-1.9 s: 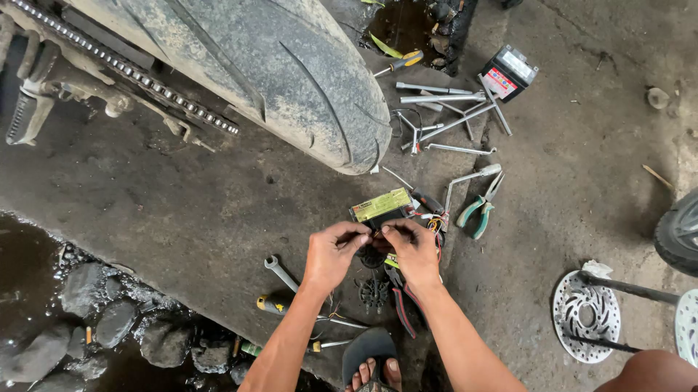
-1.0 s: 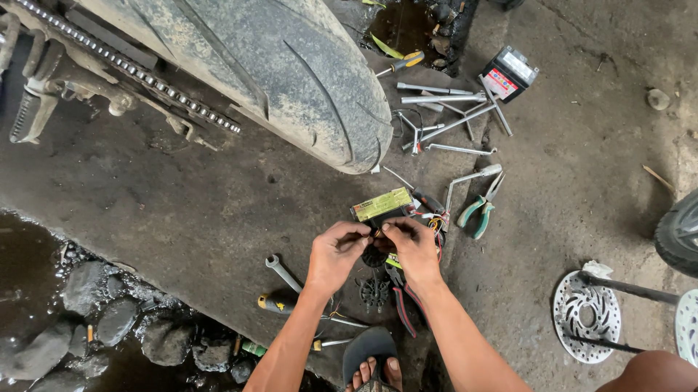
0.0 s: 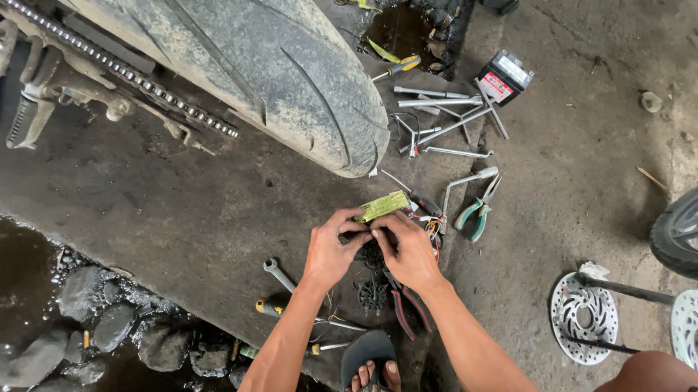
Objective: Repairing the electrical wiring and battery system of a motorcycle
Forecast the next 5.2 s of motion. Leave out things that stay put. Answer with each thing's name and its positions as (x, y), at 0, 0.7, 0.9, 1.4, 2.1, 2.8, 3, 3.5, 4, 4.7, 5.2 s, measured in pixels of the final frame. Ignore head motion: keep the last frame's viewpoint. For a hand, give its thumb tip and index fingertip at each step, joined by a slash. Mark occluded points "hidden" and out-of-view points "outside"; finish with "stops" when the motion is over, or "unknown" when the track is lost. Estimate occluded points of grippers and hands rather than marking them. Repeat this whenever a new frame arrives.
black control box with wire harness: hidden (419, 251) (420, 250) (423, 259) (439, 258) (470, 267) (480, 265) (418, 309) (394, 347) stops
red battery wire: hidden (429, 221) (429, 221) (429, 221) (429, 221) (429, 221) (429, 221) (421, 242) (413, 237) (412, 230) (411, 229)
left hand: (369, 237)/(365, 214) (355, 236)/(354, 227) (354, 238)/(352, 226) (351, 240)/(350, 228) (348, 240)/(349, 228) (342, 243)/(330, 227) (338, 244)/(327, 233) (362, 271)/(359, 265) (371, 278)/(372, 271) (365, 260)/(360, 256) (382, 258)/(379, 252)
right hand: (375, 231)/(371, 228) (439, 259)/(436, 257) (407, 264)/(398, 253) (411, 268)/(405, 249) (430, 269)/(447, 244) (475, 262)/(474, 210) (491, 263)/(480, 205) (429, 330)/(392, 295) (414, 284)/(402, 281) (409, 257)/(403, 248) (406, 254)/(403, 248)

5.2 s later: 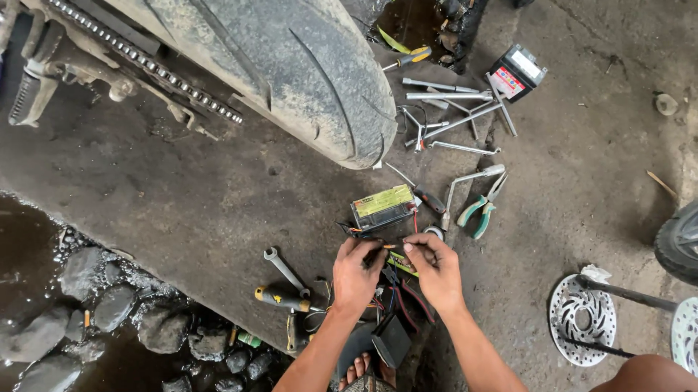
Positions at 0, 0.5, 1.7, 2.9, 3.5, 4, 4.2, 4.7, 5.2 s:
black battery with yellow label: (384, 208) (384, 208) (384, 208) (384, 208) (384, 208) (384, 208) (384, 208) (389, 218) (362, 256)
stand made of brake discs: (628, 324) (628, 324) (628, 324) (628, 324) (628, 324) (628, 324) (628, 324) (667, 326) (514, 184)
red battery wire: (416, 223) (423, 218) (416, 216) (418, 214) (423, 236) (415, 238) stops
left hand: (385, 251)/(382, 244) (365, 270)/(363, 265) (362, 234)/(366, 224) (353, 216)/(349, 214) (370, 234)/(354, 218) (361, 233)/(343, 208) (385, 229)/(374, 202) (393, 242)/(380, 212) (370, 284)/(358, 219)
right hand: (409, 248)/(407, 242) (397, 240)/(395, 236) (379, 221)/(378, 216) (409, 229)/(406, 224) (437, 268)/(435, 263) (579, 362)/(583, 345) outside (675, 312)/outside (514, 240)/(527, 173)

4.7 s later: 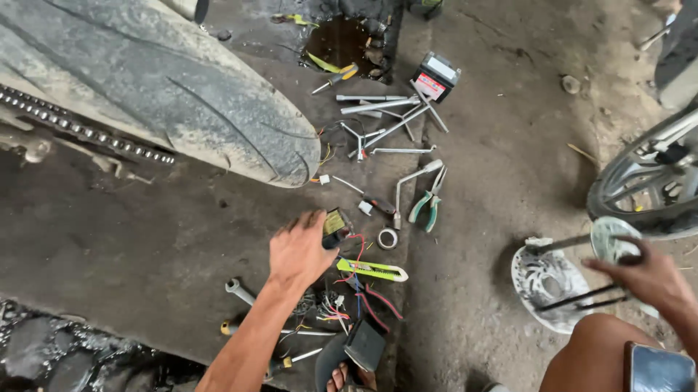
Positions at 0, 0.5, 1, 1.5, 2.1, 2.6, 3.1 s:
black battery with yellow label: (333, 228) (299, 269) (327, 314) (329, 313) (399, 156) (396, 155) (384, 161)
stand made of brake discs: (589, 275) (427, 176) (347, 210) (359, 185) (380, 198) stops
left hand: (339, 249)/(320, 223) (304, 292)/(282, 234) (316, 342)/(316, 276) (321, 345)/(318, 276) (395, 184)/(393, 138) (412, 179)/(394, 117) (293, 253)/(299, 242)
right hand: (586, 261)/(615, 238) (433, 226)/(432, 165) (361, 236)/(384, 202) (359, 211)/(369, 180) (457, 183)/(444, 174) (384, 307)/(379, 309) (338, 281)/(343, 270)

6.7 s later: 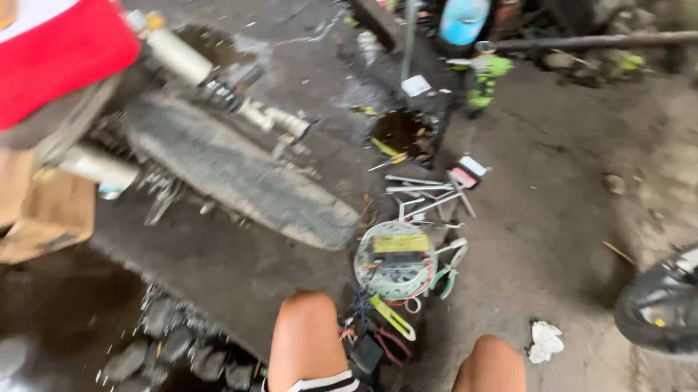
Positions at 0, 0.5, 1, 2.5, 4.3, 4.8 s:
black control box with wire harness: (365, 353) (365, 353) (365, 353) (354, 325) (354, 319) (354, 319)

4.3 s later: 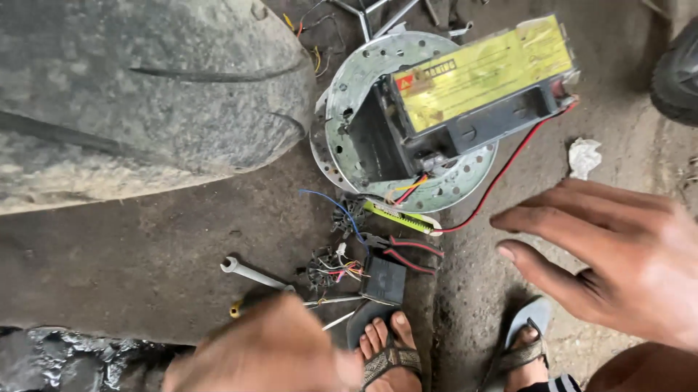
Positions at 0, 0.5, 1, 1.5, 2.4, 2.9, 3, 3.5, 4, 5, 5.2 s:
red battery wire: (498, 174) (516, 161) (540, 139) (549, 139) (544, 140) (559, 134) (575, 115) (550, 193) (544, 199) stops
left hand: (305, 331)/(296, 336) (315, 195)/(318, 196) (352, 223)/(327, 199) (333, 230)/(324, 202) (348, 216)/(347, 203) (435, 219)/(381, 176) (423, 200)/(397, 175) (429, 196)/(440, 185) (449, 189)/(450, 186) (443, 191)/(435, 167) (443, 191)/(398, 158)
right hand: (502, 255)/(499, 227) (462, 241)/(454, 222) (454, 225)/(442, 204) (452, 218)/(431, 201) (446, 209)/(429, 202) (469, 226)/(458, 218) (495, 220)/(474, 198) (506, 188)/(515, 169) (507, 199)/(520, 182) (492, 198)/(499, 181) (478, 199)/(486, 181)

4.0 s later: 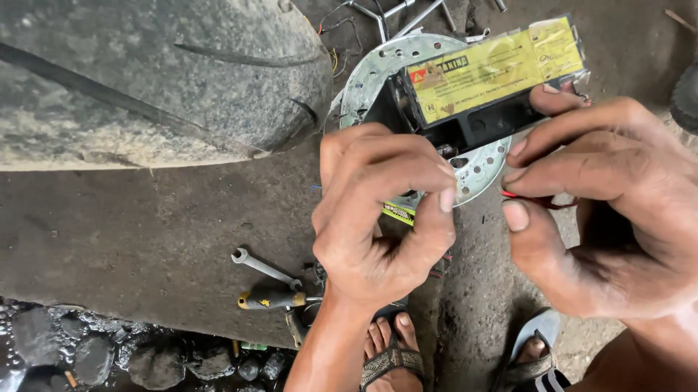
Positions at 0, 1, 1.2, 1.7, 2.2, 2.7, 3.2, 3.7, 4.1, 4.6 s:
finned LED bulb with cable: hidden hidden hidden hidden (360, 219) (348, 205) (329, 203) (323, 233) (358, 229) (360, 208)
red battery wire: (542, 201) (538, 201) (535, 201) (513, 210) (527, 207) (540, 204) (550, 200) (559, 197) (556, 202) (553, 200)
left hand: (446, 184)/(448, 183) (442, 188)/(435, 164) (443, 189)/(399, 153) (446, 184)/(411, 144) (409, 217)/(342, 161) (376, 202)/(327, 189) (330, 210)/(317, 191) (329, 232)/(274, 220) (323, 230)/(263, 206) (381, 222)/(345, 198)
right hand: (506, 200)/(519, 184) (490, 198)/(498, 181) (477, 198)/(485, 181) (482, 203)/(481, 185) (473, 198)/(484, 188) (489, 206)/(503, 191) (505, 203)/(522, 188) (512, 199)/(529, 188) (502, 198)/(515, 186) (497, 198)/(507, 186)

